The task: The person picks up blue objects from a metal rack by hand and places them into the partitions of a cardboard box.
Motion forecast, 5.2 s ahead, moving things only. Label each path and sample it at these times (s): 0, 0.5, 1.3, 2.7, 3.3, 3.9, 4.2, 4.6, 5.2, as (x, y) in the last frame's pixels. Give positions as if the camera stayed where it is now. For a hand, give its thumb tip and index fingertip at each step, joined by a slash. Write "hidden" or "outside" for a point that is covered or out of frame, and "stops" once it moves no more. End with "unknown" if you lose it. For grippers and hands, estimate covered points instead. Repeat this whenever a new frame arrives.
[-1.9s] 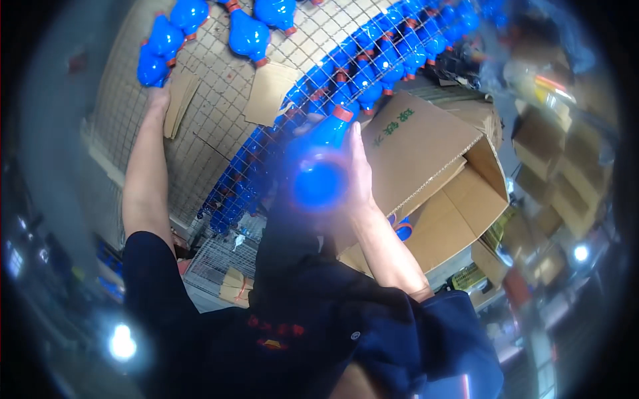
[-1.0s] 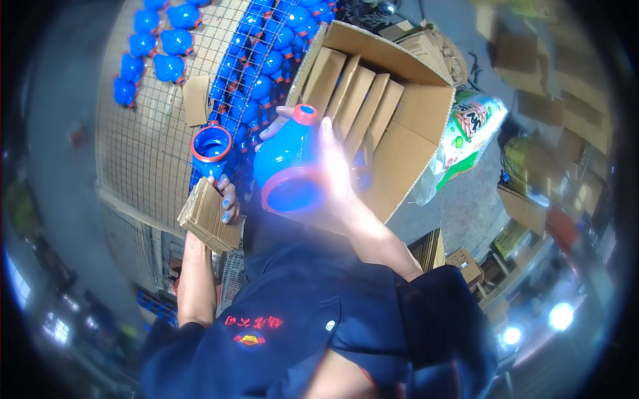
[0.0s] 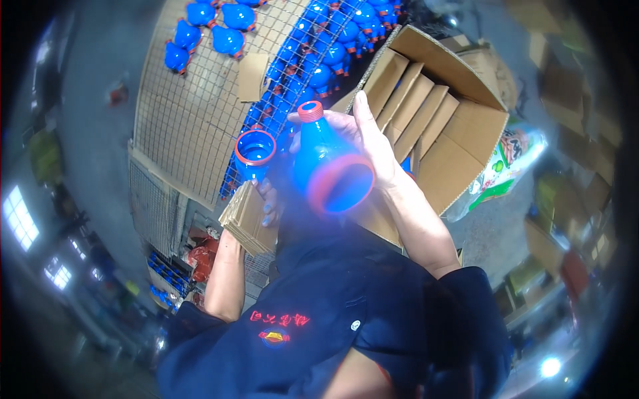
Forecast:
blue ceramic piece with red rims: (327, 163) (323, 166) (393, 156) (440, 146) (401, 143) (400, 130) stops
blue ceramic piece with red rims: (255, 155) (202, 134) (238, 124) (372, 110) stops
blue ceramic piece with red rims: (228, 41) (228, 41) (228, 41) (217, 44) (219, 77) (370, 158) (444, 131) (429, 141) (429, 147)
stack of small cardboard dividers: (249, 218) (235, 155) (251, 183) (222, 79) (217, 134) (311, 223) (328, 218) (294, 199) (302, 106)
left hand: (251, 181)/(261, 192) (215, 141)/(223, 141) (240, 149)/(253, 153) (220, 50)/(212, 52) (224, 98)/(218, 71) (341, 170)/(352, 136) (320, 197)/(336, 194) (292, 205)/(319, 181) (304, 92)/(319, 88)
right hand: (358, 91)/(295, 119) (352, 100)/(292, 122) (456, 123)/(397, 107) (475, 131)/(456, 113) (403, 121)/(411, 112) (388, 200)/(399, 162) (437, 147)/(447, 130) (416, 149)/(429, 127) (403, 80)/(412, 67)

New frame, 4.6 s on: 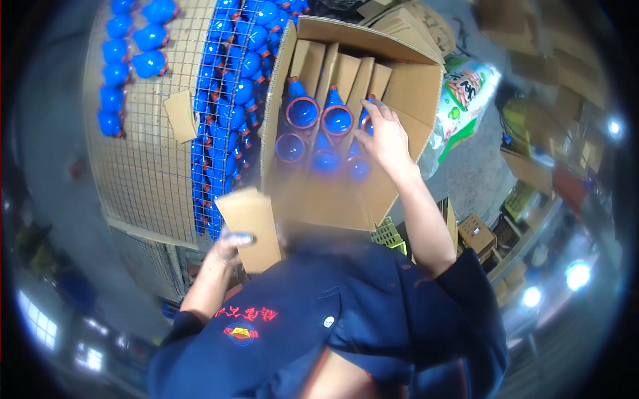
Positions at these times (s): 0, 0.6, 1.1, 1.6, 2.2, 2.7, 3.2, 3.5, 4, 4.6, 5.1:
blue ceramic piece with red rims: (110, 123) (110, 123) (110, 123) (110, 123) (110, 123) (125, 146) (192, 124) (205, 125) (323, 120) (318, 74) (316, 72)
blue ceramic piece with red rims: (112, 99) (112, 99) (112, 99) (112, 99) (112, 99) (112, 99) (119, 95) (123, 111) (203, 137) (218, 134) (359, 108)
stack of small cardboard dividers: (251, 228) (220, 140) (240, 130) (250, 126) (156, 166) (148, 189) (147, 120) (134, 145) (206, 208) (213, 214) (169, 99)
small cardboard divider: hidden hidden hidden (298, 122) (388, 94) hidden hidden hidden hidden hidden hidden
left hand: (249, 237)/(268, 202) (218, 131)/(236, 115) (264, 129)/(254, 104) (278, 133)/(267, 110) (137, 148)/(143, 147) (141, 165)/(151, 163) (128, 106)/(127, 112) (126, 120)/(136, 122) (217, 172)/(225, 169) (233, 181)/(240, 168) (166, 72)/(149, 76)
right hand: (357, 133)/(364, 106) (323, 69)/(328, 52) (329, 99)/(335, 94) (324, 112)/(323, 103) (392, 92)/(404, 76) (179, 104)/(177, 95) (216, 87)/(198, 108) (239, 79)/(210, 102) (335, 92)/(331, 88) (306, 50)/(323, 38) (382, 89)/(378, 83)

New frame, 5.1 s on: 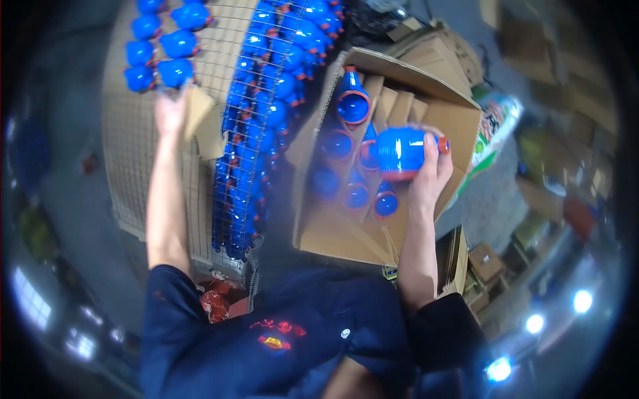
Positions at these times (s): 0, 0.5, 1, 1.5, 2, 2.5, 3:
blue ceramic piece with red rims: (403, 154) (404, 123) (396, 116) stops
blue ceramic piece with red rims: (175, 73) (194, 87) (229, 180) (326, 243) (451, 132) (443, 124) (415, 117)
stack of small cardboard dividers: (198, 112) (186, 128) (223, 249) (315, 299) (174, 181) (213, 176) (213, 176)
left hand: (197, 81)/(177, 83) (176, 92)/(188, 94) (201, 201)/(231, 173) (327, 265)/(316, 198) (159, 158)/(158, 157) (299, 201)/(304, 183) (407, 164)/(406, 156)
right hand: (427, 136)/(423, 128) (394, 88)/(405, 90) (390, 150)/(392, 137) (341, 255)/(337, 229) (456, 125)/(471, 122) (446, 108)/(459, 103) (416, 99)/(426, 97)

